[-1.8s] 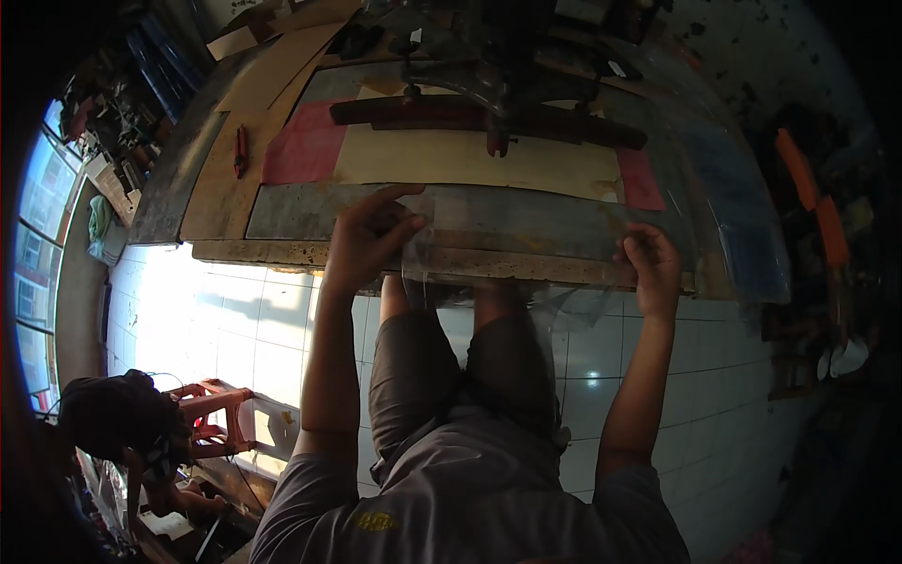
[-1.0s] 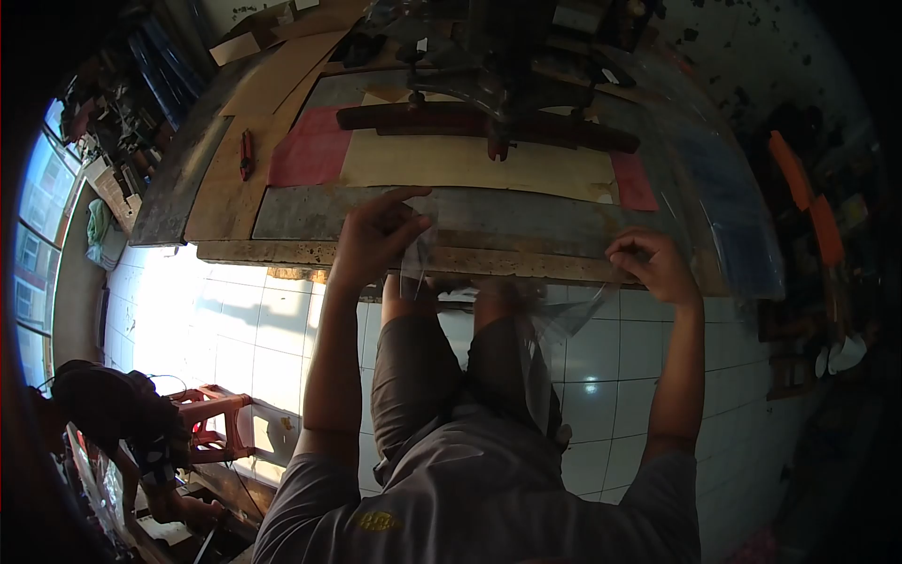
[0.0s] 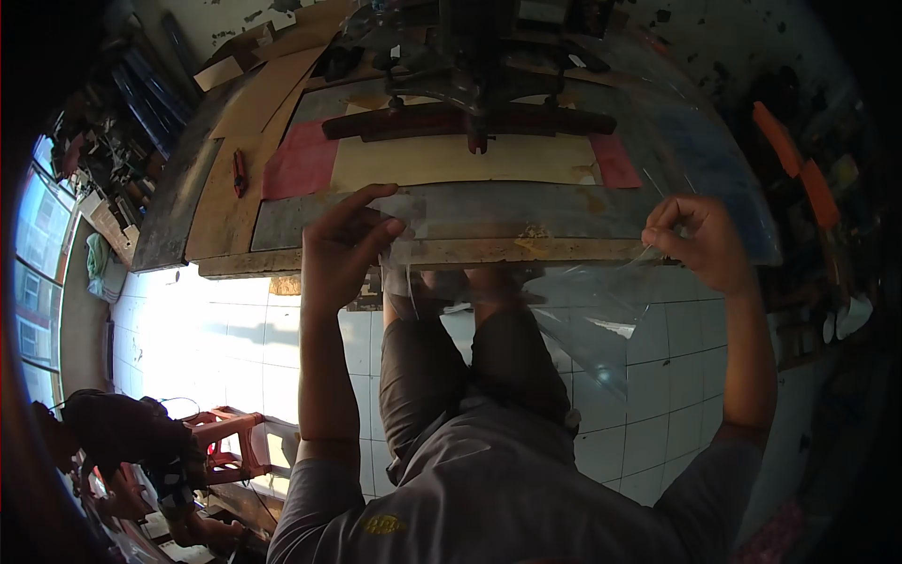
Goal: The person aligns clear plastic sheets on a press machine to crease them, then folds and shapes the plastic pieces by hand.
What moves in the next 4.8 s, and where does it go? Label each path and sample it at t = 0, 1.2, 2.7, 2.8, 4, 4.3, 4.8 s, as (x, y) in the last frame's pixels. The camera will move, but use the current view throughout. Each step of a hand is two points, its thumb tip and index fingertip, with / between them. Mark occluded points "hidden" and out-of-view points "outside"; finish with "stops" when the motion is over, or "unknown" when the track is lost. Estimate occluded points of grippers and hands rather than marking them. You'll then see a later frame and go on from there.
clear plastic sheet: (519, 271) (527, 280) (499, 249) (496, 243) (497, 226) (502, 222) (491, 221)
left hand: (397, 226)/(389, 190) (395, 236)/(386, 197) (412, 167)/(405, 149) (408, 163)/(404, 149) (397, 156)/(403, 146) stops
right hand: (649, 236)/(660, 242) (656, 245)/(676, 249) (576, 160)/(575, 156) (572, 155)/(570, 149) (566, 153)/(557, 142) stops

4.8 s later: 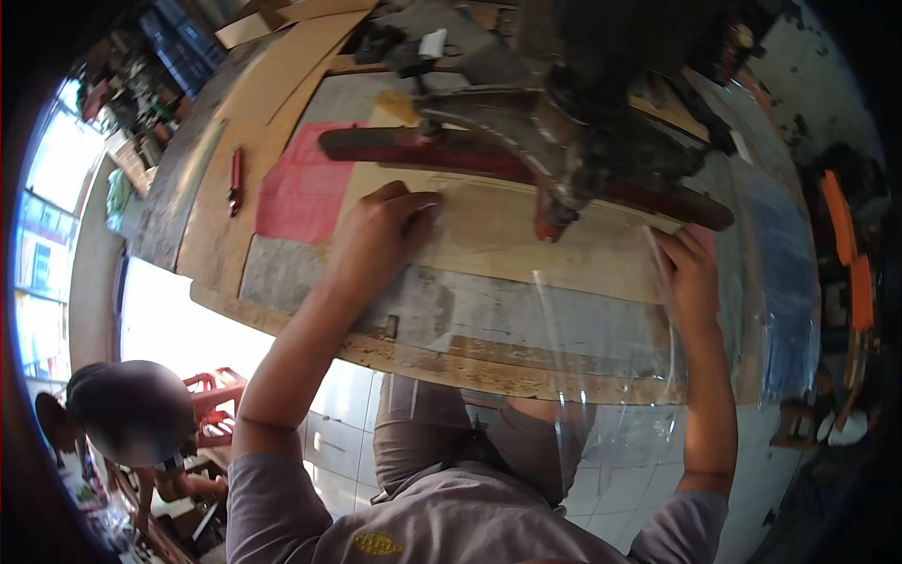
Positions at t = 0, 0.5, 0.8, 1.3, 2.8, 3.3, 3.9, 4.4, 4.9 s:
left hand: (424, 213)/(432, 196) (424, 213)/(430, 200) (426, 213)/(434, 200) (429, 224)/(435, 204) (367, 335)/(323, 331) stops
right hand: (657, 246)/(651, 228) (659, 245)/(652, 225) (662, 246)/(656, 226) (664, 255)/(657, 237) (684, 413)/(709, 374) stops

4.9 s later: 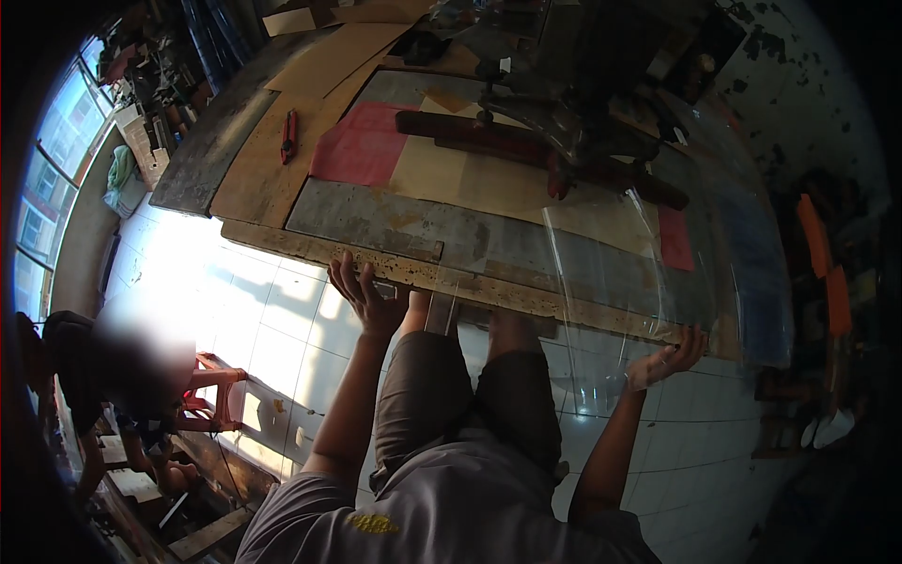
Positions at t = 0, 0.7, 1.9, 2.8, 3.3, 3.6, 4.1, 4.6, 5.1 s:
clear plastic sheet: (545, 274) (550, 268) (561, 334) (502, 381) (505, 370) (511, 363) (513, 378) (509, 407) (514, 410)
left hand: (405, 274)/(369, 261) (393, 281)/(371, 262) (543, 387)/(559, 360) (500, 415)/(488, 404) (484, 397)/(468, 363) (488, 370)/(477, 351) (541, 370)/(528, 365) (567, 404)/(579, 398) (577, 403)/(586, 389)
right hand: (675, 351)/(690, 325) (665, 311)/(669, 299) (674, 400)/(675, 396) (578, 435)/(563, 396) (573, 455)/(566, 415) (601, 444)/(604, 417) (575, 463)/(578, 445) (579, 423)/(606, 384) (592, 398)/(602, 384)

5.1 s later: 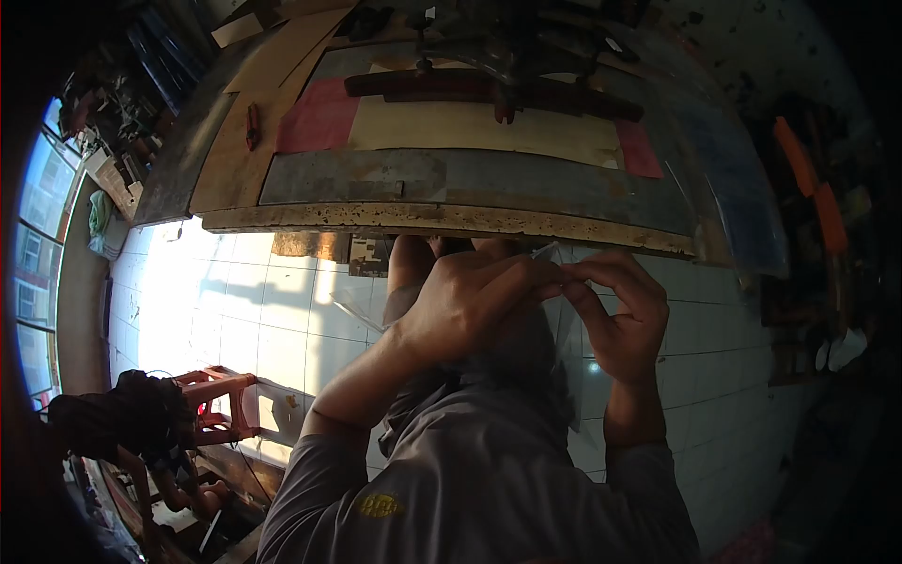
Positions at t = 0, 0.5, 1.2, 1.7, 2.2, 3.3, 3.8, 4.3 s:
clear plastic sheet: (493, 324) (497, 324) (537, 294) (524, 253) (518, 238) (519, 232) stops
left hand: (547, 292)/(550, 271) (529, 294)/(522, 281) (470, 238)/(455, 229) (448, 173)/(441, 162) (438, 163)/(436, 139) (419, 158)/(424, 154) (397, 139)/(409, 136) (402, 138)/(415, 135)
right hand: (563, 288)/(569, 270) (577, 267)/(579, 264) (650, 214)/(644, 210) (630, 177)/(622, 180) (627, 171)/(621, 177) (634, 179)/(624, 180) (657, 182)/(650, 175) (663, 174)/(655, 171)

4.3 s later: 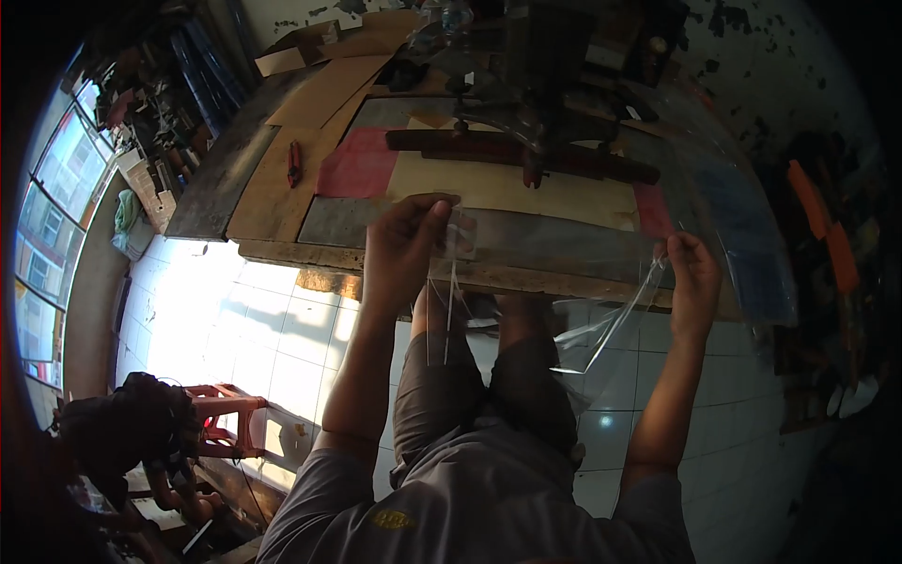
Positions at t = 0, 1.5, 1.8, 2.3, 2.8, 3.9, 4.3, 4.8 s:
clear plastic sheet: (545, 293) (531, 309) (534, 305) (529, 294) (526, 267) (527, 257) (526, 258) (533, 262)
left hand: (444, 203)/(454, 200) (442, 246)/(444, 241) (439, 249)/(442, 242) (447, 194)/(442, 196) (456, 172)/(451, 174) (454, 172)/(456, 165) stops
right hand: (672, 239)/(665, 236) (635, 284)/(633, 279) (630, 288)/(634, 282) (626, 211)/(627, 216) (598, 189)/(606, 186) (606, 190)/(603, 184) stops

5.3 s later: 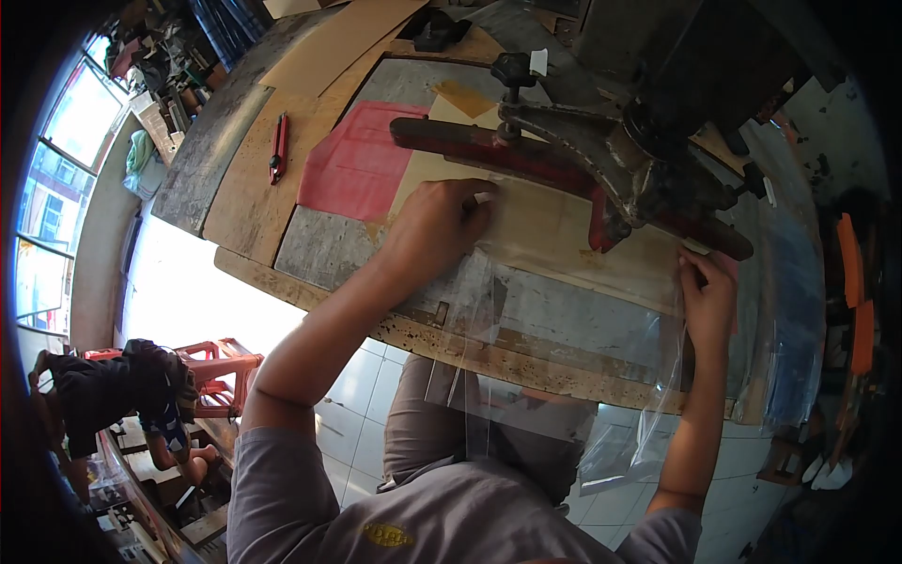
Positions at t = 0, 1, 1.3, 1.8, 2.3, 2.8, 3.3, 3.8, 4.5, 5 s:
left hand: (487, 207)/(489, 185) (485, 204)/(485, 187) (481, 210)/(478, 189) (457, 265)/(463, 252) (427, 350)/(415, 320) (427, 344)/(409, 322) (434, 345)/(412, 322) stops
right hand: (686, 263)/(684, 248) (689, 263)/(687, 247) (688, 263)/(687, 250) (698, 330)/(703, 304) (707, 359)/(703, 361) (716, 361)/(712, 361) (721, 359)/(720, 356) (721, 358)/(717, 353) stops

